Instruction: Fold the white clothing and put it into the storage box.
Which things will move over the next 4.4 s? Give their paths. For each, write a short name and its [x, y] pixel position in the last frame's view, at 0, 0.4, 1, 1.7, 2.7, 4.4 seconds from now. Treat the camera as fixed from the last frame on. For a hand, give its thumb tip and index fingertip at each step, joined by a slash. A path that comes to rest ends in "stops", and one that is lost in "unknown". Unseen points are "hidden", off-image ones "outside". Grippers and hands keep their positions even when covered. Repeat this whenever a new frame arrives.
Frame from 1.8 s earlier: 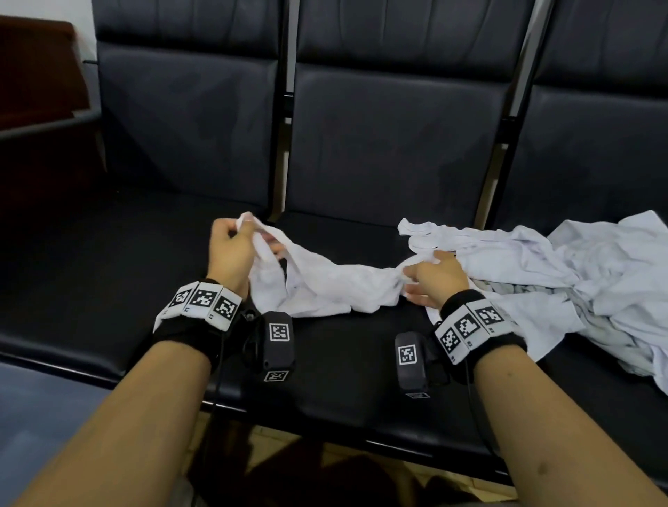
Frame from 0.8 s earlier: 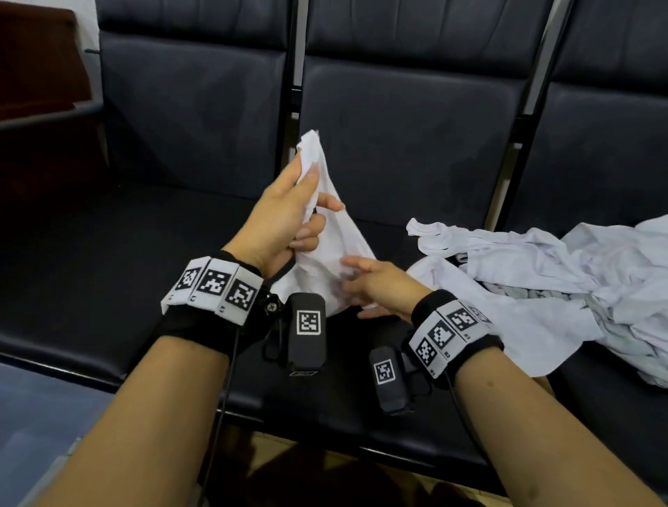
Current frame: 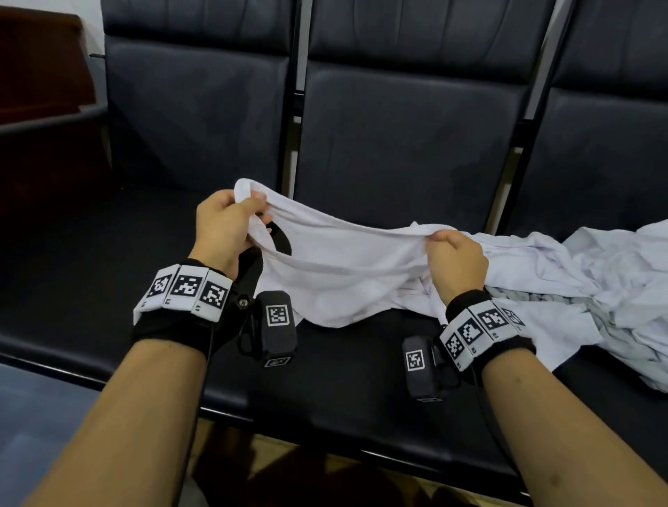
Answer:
white tank top: [350, 267] [345, 278] [334, 274] [341, 287] [369, 285] [382, 132]
left hand: [264, 195]/[265, 197] [265, 231]/[260, 241] [200, 212]/[211, 229] [350, 213]/[357, 233] [295, 278]/[285, 276] outside
right hand: [436, 245]/[423, 235] [427, 262]/[430, 254] [460, 260]/[451, 247] [342, 246]/[332, 248] [452, 230]/[442, 229] outside

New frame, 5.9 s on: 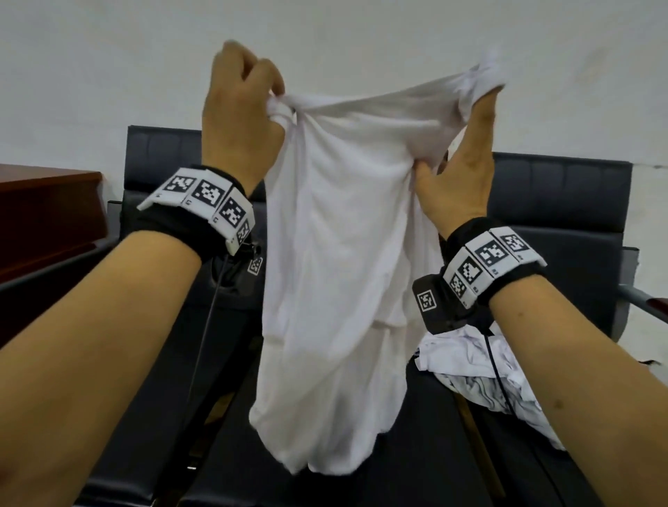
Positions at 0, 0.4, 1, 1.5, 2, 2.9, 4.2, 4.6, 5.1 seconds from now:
white tank top: [344, 277] [315, 390] [325, 418] [329, 414] [328, 413] [347, 303] [352, 348] [357, 344] [348, 373]
left hand: [265, 102]/[273, 96] [281, 260]/[272, 257] [283, 306]/[265, 306] [278, 378]/[265, 380] [294, 493]/[286, 491] [240, 192]/[253, 209] [283, 282]/[283, 277] [259, 296]/[262, 279] [244, 322]/[242, 318]
right hand: [426, 157]/[495, 87] [395, 254]/[389, 252] [366, 405]/[381, 393] [374, 356]/[392, 362] [385, 415]/[403, 413] [455, 200]/[454, 196] [447, 285]/[436, 282] [462, 282]/[443, 254] [430, 353]/[441, 353]

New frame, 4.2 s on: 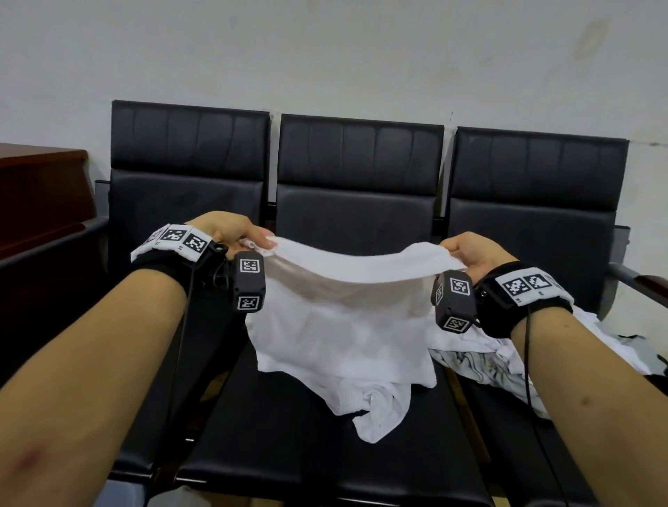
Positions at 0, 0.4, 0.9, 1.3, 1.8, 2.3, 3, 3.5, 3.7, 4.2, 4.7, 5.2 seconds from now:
white tank top: [344, 324] [350, 320] [340, 348] [334, 294] [338, 295] [343, 210] [353, 350] [347, 443] [342, 443] [334, 427] [330, 420] [328, 405]
left hand: [275, 259]/[276, 255] [251, 274]/[255, 257] [237, 300]/[235, 296] [249, 218]/[258, 212] [219, 140]/[209, 117] [270, 153]/[267, 145] [240, 287]/[238, 301] [247, 408]/[247, 387] [248, 392]/[248, 387] [254, 339]/[248, 341] [261, 333]/[259, 331] [239, 320]/[240, 313]
right hand: [439, 262]/[428, 258] [453, 258]/[436, 231] [422, 329]/[432, 328] [447, 235]/[428, 223] [465, 176]/[466, 155] [432, 149]/[432, 135] [488, 298]/[474, 279] [448, 390]/[451, 392] [432, 406]/[433, 396] [408, 339]/[417, 346] [406, 345]/[406, 346] [410, 332]/[413, 327]

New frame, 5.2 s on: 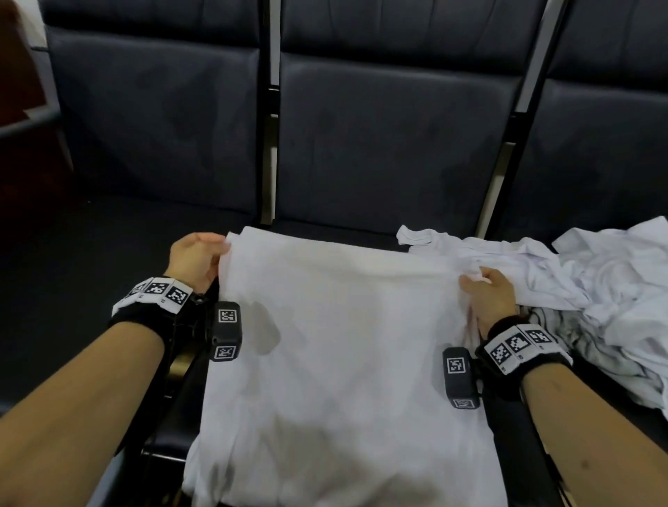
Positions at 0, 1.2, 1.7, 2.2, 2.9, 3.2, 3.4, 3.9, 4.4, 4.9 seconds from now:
white tank top: [344, 366] [346, 378] [349, 386] [366, 380] [369, 407] [359, 403] [360, 404] [361, 393] [353, 375] [346, 371]
left hand: [227, 251]/[226, 242] [189, 243]/[203, 235] [216, 271]/[206, 243] [155, 270]/[186, 282] [309, 342]/[332, 348] [276, 336]/[282, 329] [262, 311]/[259, 310] [188, 231]/[175, 241] [142, 195]/[126, 196] [213, 267]/[215, 275]
right hand: [460, 278]/[465, 271] [502, 266]/[509, 259] [543, 257]/[537, 268] [561, 264]/[548, 277] [534, 289]/[529, 301] [546, 301]/[540, 307] [549, 297]/[545, 302] [589, 279]/[583, 289] [628, 252]/[622, 251] [478, 300]/[479, 308]

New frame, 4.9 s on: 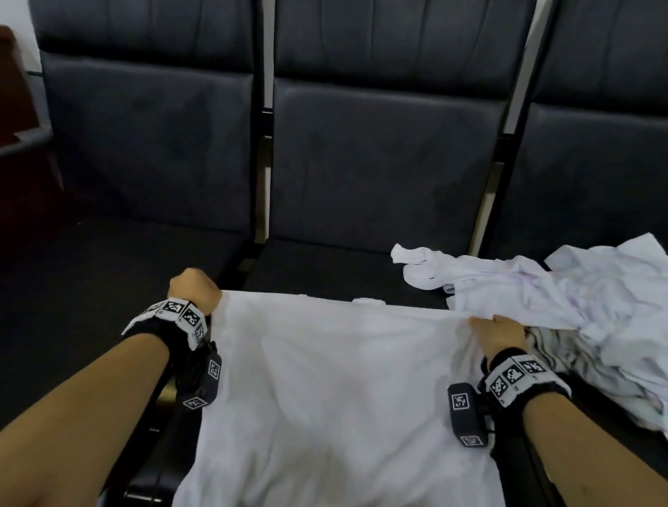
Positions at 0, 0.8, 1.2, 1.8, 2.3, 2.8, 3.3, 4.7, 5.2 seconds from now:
white tank top: [342, 397] [342, 402] [342, 417] [345, 437] [332, 417] [366, 356] [364, 254] [364, 254] [362, 246]
left hand: [205, 290]/[207, 298] [228, 329]/[219, 319] [217, 433]/[196, 437] outside [146, 400]/[111, 419] [80, 225]/[44, 211] [61, 22]/outside [142, 102]/[135, 81] [122, 91]/[123, 89]
right hand: [475, 320]/[476, 327] [471, 322]/[471, 325] [471, 427]/[478, 415] outside [514, 408]/[523, 395] outside outside [573, 174]/[595, 134] [608, 152]/[620, 147]

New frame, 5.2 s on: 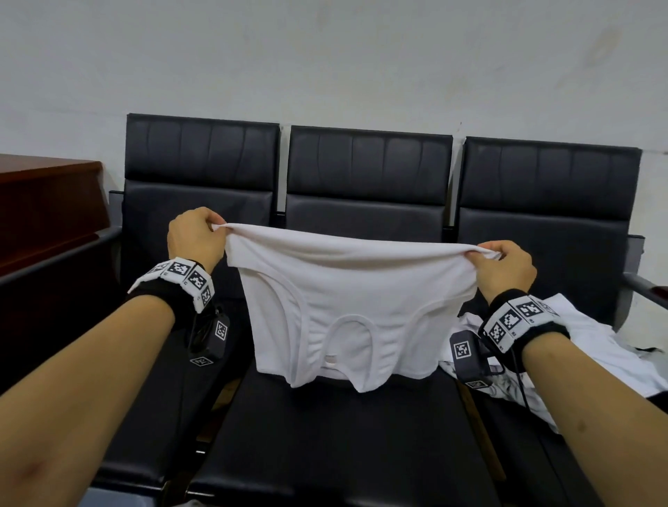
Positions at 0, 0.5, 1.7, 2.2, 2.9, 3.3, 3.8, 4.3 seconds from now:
white tank top: [348, 303] [353, 291] [339, 355] [338, 364] [339, 373] stops
left hand: [224, 227]/[223, 225] [212, 206]/[211, 203] [253, 294]/[261, 294] [243, 325]/[245, 321] [229, 359]/[235, 363] [265, 359]/[253, 362] [254, 348]/[248, 358] [278, 358]/[259, 366]
right hand: [472, 250]/[478, 247] [494, 235]/[497, 229] [416, 306]/[413, 303] [429, 335]/[426, 330] [447, 376]/[441, 376] [416, 378]/[425, 386] [426, 374]/[431, 378] [400, 347]/[410, 345]

